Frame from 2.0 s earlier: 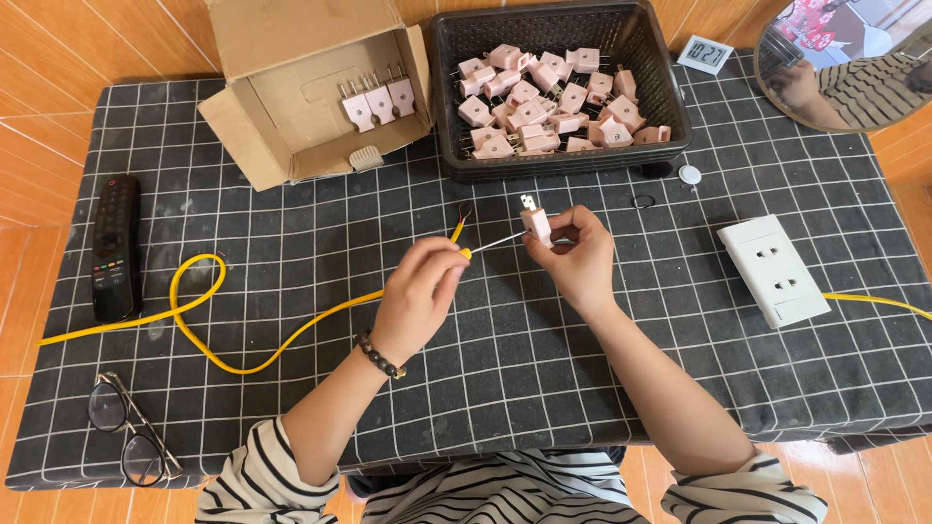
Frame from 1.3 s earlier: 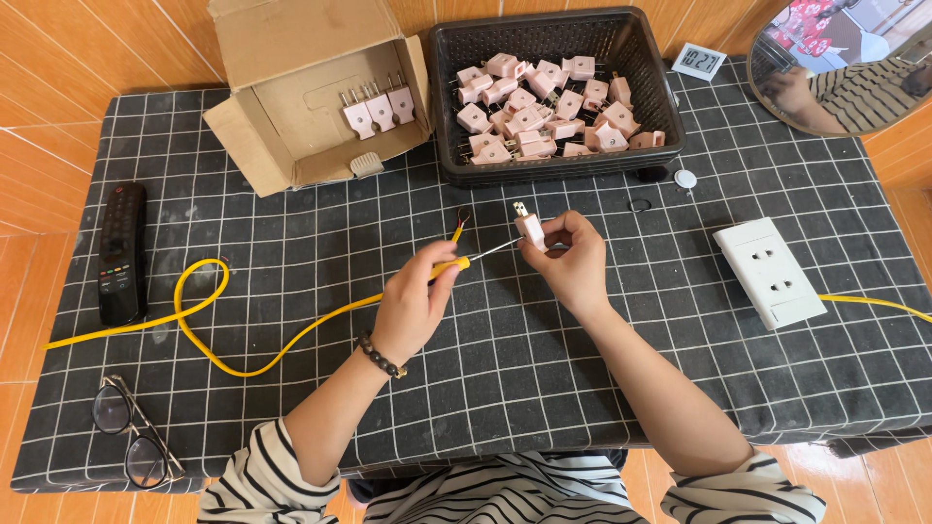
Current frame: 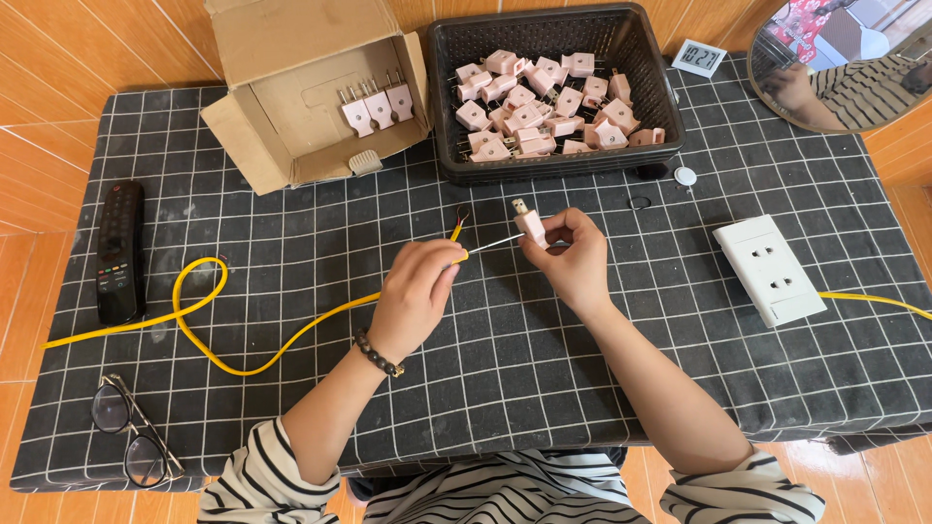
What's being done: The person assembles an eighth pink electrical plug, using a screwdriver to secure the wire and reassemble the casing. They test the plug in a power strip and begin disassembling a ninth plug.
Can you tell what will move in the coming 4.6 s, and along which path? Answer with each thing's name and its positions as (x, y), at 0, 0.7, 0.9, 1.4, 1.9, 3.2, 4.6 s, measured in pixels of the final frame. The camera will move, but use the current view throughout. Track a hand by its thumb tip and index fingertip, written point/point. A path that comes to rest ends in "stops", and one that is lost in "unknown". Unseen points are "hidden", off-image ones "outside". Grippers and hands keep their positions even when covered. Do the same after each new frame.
yellow and blue screwdriver: (463, 255) (465, 256) (463, 260) (466, 259) (477, 273) (474, 273) (500, 316)
pink electrical plug: (532, 226) (533, 225) (532, 227) (534, 225) (539, 231) (521, 231) (334, 119)
left hand: (453, 264)/(464, 249) (454, 265)/(468, 256) (449, 266)/(450, 245) (458, 267)/(469, 255) (464, 279)/(485, 276) (472, 286)/(484, 261) (497, 336)/(493, 341)
right hand: (519, 239)/(538, 227) (525, 239)/(544, 228) (523, 239)/(541, 226) (523, 238)/(543, 226) (531, 240)/(550, 230) (520, 242)/(530, 229) (321, 113)/(337, 99)

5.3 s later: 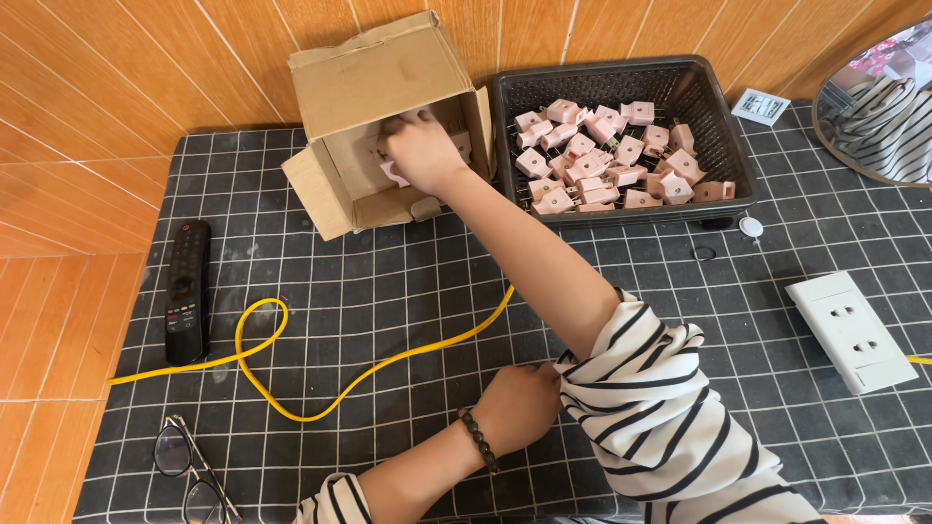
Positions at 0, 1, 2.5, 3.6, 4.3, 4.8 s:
yellow and blue screwdriver: (556, 370) (577, 377) (576, 374) (542, 328) stops
left hand: (554, 391)/(555, 394) (542, 394)/(575, 369) (564, 389)/(578, 370) (540, 337)/(544, 317) stops
right hand: (391, 160)/(378, 150) (408, 194)/(395, 187) (619, 266)/(612, 271) (639, 263)/(612, 237) (608, 283)/(591, 254) (616, 269)/(608, 266)

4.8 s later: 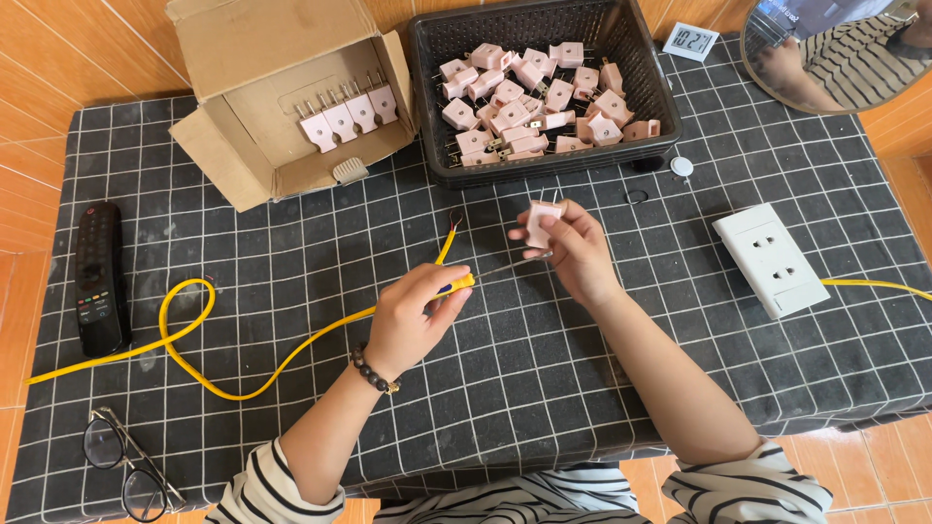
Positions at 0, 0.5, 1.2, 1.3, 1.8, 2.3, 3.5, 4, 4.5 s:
yellow and blue screwdriver: (463, 281) (445, 267) (446, 268) (445, 268) (448, 268) (439, 265) (434, 267) (440, 262) (440, 264)
pink electrical plug: (542, 223) (526, 224) (522, 229) (523, 229) (528, 234) (523, 235) (520, 241) (530, 234) (529, 235)
left hand: (464, 290)/(468, 270) (444, 273)/(449, 256) (441, 274)/(448, 259) (441, 273)/(448, 256) (436, 276)/(449, 261) (424, 266)/(441, 253) (412, 257)/(432, 256) (438, 274)/(442, 247) (437, 271)/(443, 252)
right hand: (543, 217)/(536, 215) (546, 217)/(513, 208) (536, 231)/(513, 209) (529, 237)/(511, 209) (526, 245)/(522, 211) (521, 254)/(519, 216) (514, 264)/(517, 218) (524, 254)/(525, 210) (524, 255)/(524, 212)

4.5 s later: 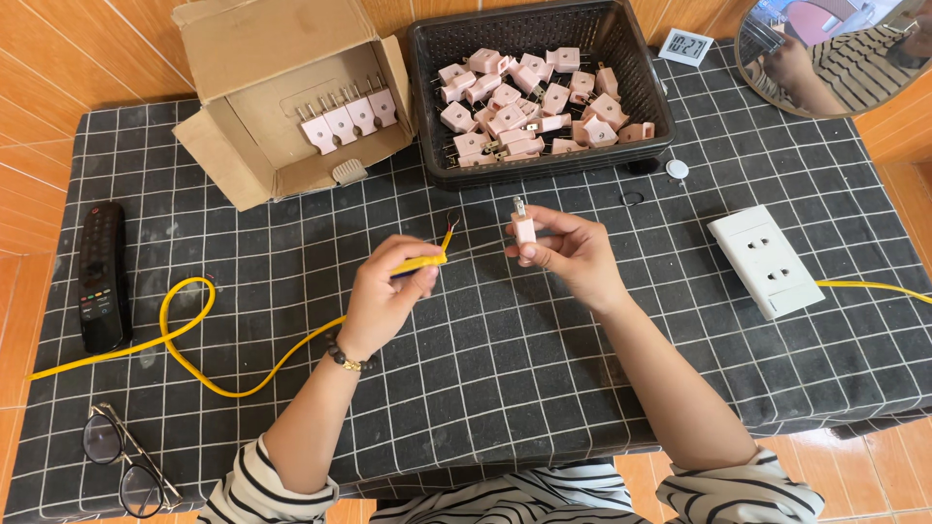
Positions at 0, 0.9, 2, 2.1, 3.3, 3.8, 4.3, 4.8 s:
yellow and blue screwdriver: (437, 261) (433, 265) (449, 265) (447, 265) (457, 270) (444, 262) (438, 261) (447, 269)
pink electrical plug: (524, 233) (516, 237) (524, 222) (521, 223) (519, 226) (543, 222) (554, 214) (554, 214)
pink plug casing half: hidden hidden hidden hidden (503, 231) (521, 255) stops
metal plug prong: hidden hidden hidden hidden hidden (476, 254) (502, 237) (531, 218)
left hand: (434, 268)/(440, 249) (414, 253)/(429, 255) (449, 275)/(450, 260) (449, 274)/(450, 262) (459, 281)/(460, 266) (446, 267)/(446, 254) (440, 266)/(440, 249) (448, 276)/(448, 259)
right hand: (519, 252)/(519, 211) (513, 253)/(513, 216) (520, 236)/(521, 207) (517, 239)/(521, 210) (507, 247)/(519, 215) (553, 224)/(552, 207) (477, 268)/(476, 251) (537, 225)/(522, 216)

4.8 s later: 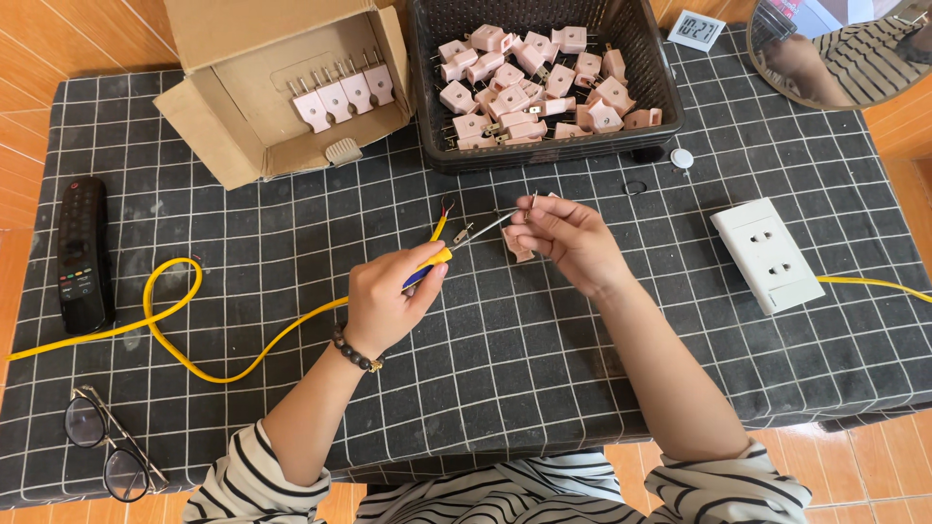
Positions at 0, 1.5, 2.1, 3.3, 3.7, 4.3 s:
yellow and blue screwdriver: (441, 256) (442, 253) (448, 256) (443, 252) (476, 292) (485, 317)
metal plug prong: (530, 205) (526, 217) (529, 215) (527, 216) (551, 198) (534, 209)
left hand: (442, 263)/(443, 246) (441, 261)/(445, 236) (441, 264)/(448, 250) (438, 256)/(443, 233) (470, 295)/(474, 271) (428, 263)/(427, 244)
right hand: (535, 213)/(520, 202) (529, 217)/(522, 214) (533, 212)/(525, 210) (529, 214)/(523, 211) (555, 192)/(553, 191) (534, 206)/(535, 204)

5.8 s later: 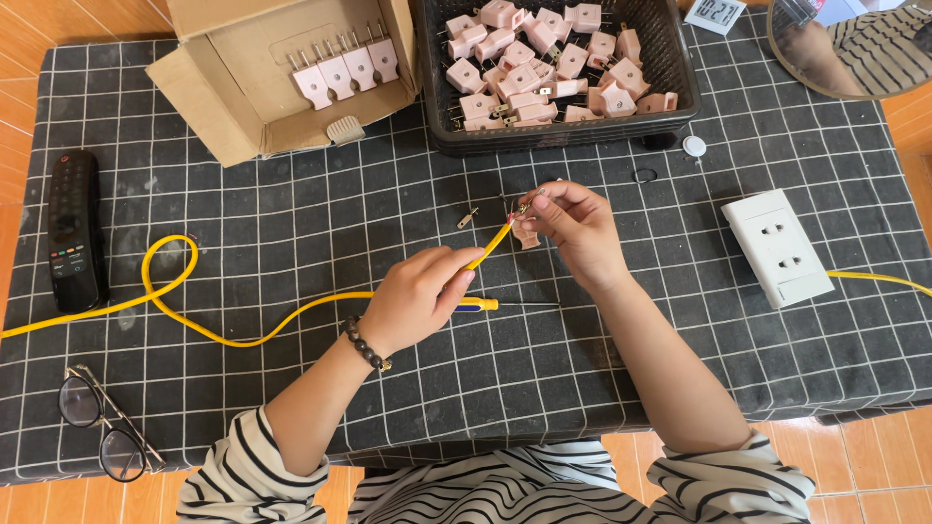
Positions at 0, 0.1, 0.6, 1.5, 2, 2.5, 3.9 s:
yellow and blue screwdriver: (488, 304) (488, 304) (488, 304) (488, 304) (488, 304) (438, 245) (424, 244)
metal plug prong: (529, 207) (529, 206) (531, 208) (535, 210) (530, 210) (530, 210) (517, 226)
left hand: (468, 274)/(483, 255) (469, 272)/(483, 255) (468, 275)/(483, 257) (465, 272)/(482, 259) (478, 318)/(471, 297) (439, 258)/(440, 238) (420, 250)/(416, 232)
right hand: (537, 197)/(531, 196) (538, 196)/(530, 195) (546, 198)/(533, 197) (541, 205)/(537, 200) (535, 200)/(529, 196) (534, 200)/(528, 196) (520, 218)/(520, 214)

